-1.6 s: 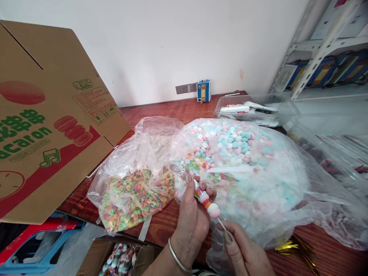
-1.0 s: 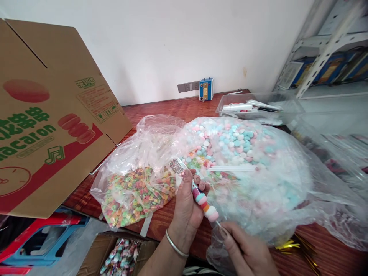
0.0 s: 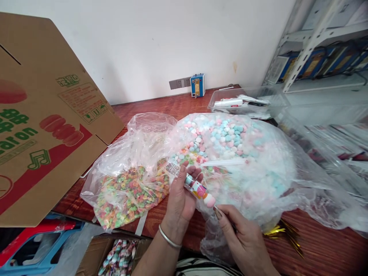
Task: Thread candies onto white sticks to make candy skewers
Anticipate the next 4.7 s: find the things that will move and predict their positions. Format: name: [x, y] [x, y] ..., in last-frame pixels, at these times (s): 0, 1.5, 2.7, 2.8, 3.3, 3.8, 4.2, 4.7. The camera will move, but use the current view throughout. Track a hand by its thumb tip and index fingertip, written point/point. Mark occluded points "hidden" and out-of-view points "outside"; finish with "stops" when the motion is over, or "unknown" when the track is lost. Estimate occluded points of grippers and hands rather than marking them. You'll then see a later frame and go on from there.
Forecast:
pastel candy skewer: [199, 191] [198, 187] [199, 191] [200, 189] [200, 190] [196, 191] [198, 191] [201, 177]
printed clear candy wrapper: [186, 180] [192, 179] [194, 184] [196, 184] [199, 188] [196, 191] [197, 190] [200, 176]
left hand: [185, 166]/[188, 164] [184, 165]/[191, 164] [187, 165]/[194, 169] [194, 167]/[199, 171] [202, 169]/[199, 176] [190, 165]/[189, 172] [183, 161]/[186, 160] [206, 175]/[210, 176]
right hand: [219, 215]/[213, 213] [215, 206]/[212, 215] [216, 216]/[211, 219] [215, 213]/[211, 216] [212, 210]/[209, 213] [213, 216]/[211, 224] [219, 218]/[214, 219] [215, 200]/[210, 199]

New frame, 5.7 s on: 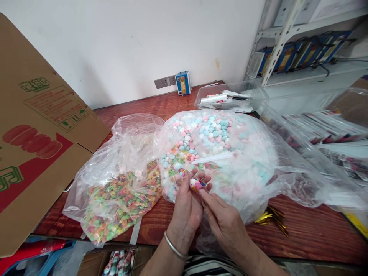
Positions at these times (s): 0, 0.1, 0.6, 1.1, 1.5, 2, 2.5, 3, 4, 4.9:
pastel candy skewer: [191, 179] [192, 176] [187, 178] [188, 172] [193, 172] [193, 172] [195, 169] [195, 168] [199, 167] [201, 171]
printed clear candy wrapper: [191, 179] [192, 176] [187, 178] [188, 172] [193, 172] [193, 172] [195, 169] [195, 168] [199, 167] [201, 170]
left hand: [189, 172]/[197, 171] [193, 174]/[201, 174] [194, 195]/[195, 187] [190, 186]/[188, 181] [191, 184]/[194, 192] [190, 182]/[195, 192] [190, 179]/[192, 180] [194, 181]/[198, 182] [197, 177]/[197, 177] [204, 183]/[205, 181]
right hand: [206, 204]/[195, 188] [207, 201]/[197, 185] [197, 211]/[190, 190] [193, 207]/[190, 185] [198, 205]/[194, 184] [199, 203]/[192, 183] [200, 198]/[196, 178] [201, 193]/[196, 184] [210, 198]/[203, 178] [210, 187]/[208, 194]

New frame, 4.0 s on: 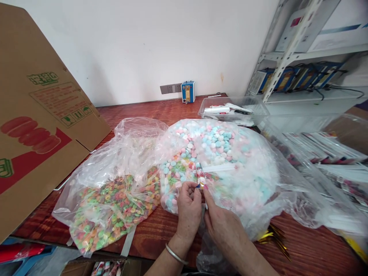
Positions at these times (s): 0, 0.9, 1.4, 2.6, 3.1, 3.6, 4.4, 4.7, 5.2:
pastel candy skewer: [201, 177] [203, 181] [207, 182] [195, 186] [196, 184] [204, 193] [224, 187] [222, 185] [218, 182]
printed clear candy wrapper: [201, 177] [203, 181] [207, 181] [193, 182] [195, 182] [202, 189] [223, 184] [222, 184] [218, 181]
left hand: [198, 188]/[198, 187] [205, 194]/[206, 192] [204, 188]/[205, 191] [212, 202]/[213, 190] [210, 196]/[211, 190] [220, 219]/[219, 215] [235, 211]/[231, 209] [223, 203]/[220, 206] [218, 201]/[218, 203]
right hand: [210, 211]/[204, 188] [211, 200]/[209, 206] [211, 203]/[209, 202] [210, 196]/[210, 207] [208, 201]/[205, 205] [223, 223]/[214, 225] [292, 245]/[280, 240] [295, 245]/[285, 239] [285, 243]/[280, 240]

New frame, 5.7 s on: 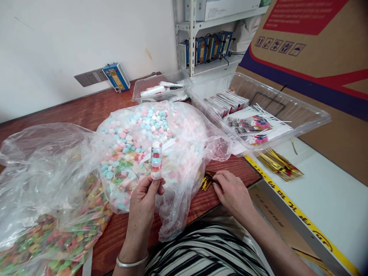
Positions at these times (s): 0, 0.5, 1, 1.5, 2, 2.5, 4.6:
pastel candy skewer: [156, 163] [161, 165] [183, 170] [183, 169] [169, 158] [176, 163] [156, 232]
printed clear candy wrapper: [156, 161] [161, 162] [187, 168] [185, 166] [170, 156] [177, 160] [157, 239]
gold twist tie: [210, 179] [212, 176] [175, 174] [173, 179] [168, 176] [169, 179] [147, 191]
left hand: [158, 178]/[162, 180] [161, 178]/[164, 181] [170, 183]/[177, 180] [170, 185]/[175, 177] [167, 176]/[169, 177] [166, 183]/[170, 176] [89, 247]/[161, 194]
right hand: [216, 181]/[213, 179] [220, 180]/[216, 179] [180, 172]/[181, 180] [176, 187]/[174, 187] [171, 176]/[174, 177] [172, 179]/[173, 186] [145, 192]/[155, 194]

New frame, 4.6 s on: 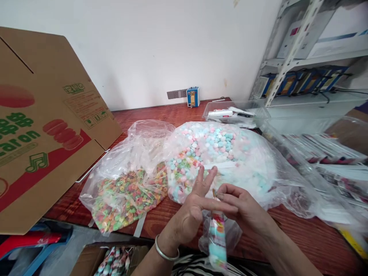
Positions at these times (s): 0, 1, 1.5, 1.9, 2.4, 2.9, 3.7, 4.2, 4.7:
bunch of white sticks: [219, 164] [219, 164] [219, 164] [219, 164] [219, 164] [220, 163] [226, 155] [233, 156] [242, 157]
left hand: [197, 207]/[233, 204] outside unknown
right hand: [215, 195]/[220, 202] [164, 232]/[164, 226] [195, 187]/[190, 207] unknown

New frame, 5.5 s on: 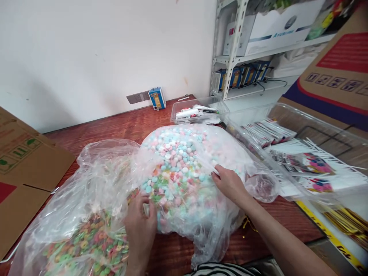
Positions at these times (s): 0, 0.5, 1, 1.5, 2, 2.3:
bunch of white sticks: [210, 166] [211, 152] [193, 168] [181, 147] [201, 185] [216, 160]
plastic bag of pastel marshmallows: [193, 183] [193, 180] [192, 180] [196, 176] [195, 175] [198, 176]
left hand: [155, 202]/[155, 203] [201, 191]/[204, 178] [126, 208]/[123, 198] [166, 191]/[154, 178] [167, 194]/[165, 184] [168, 200]/[166, 189]
right hand: [213, 172]/[214, 175] [206, 159]/[206, 166] [200, 175]/[202, 182] [172, 151]/[172, 155] [202, 187]/[202, 196] [215, 168]/[216, 160]

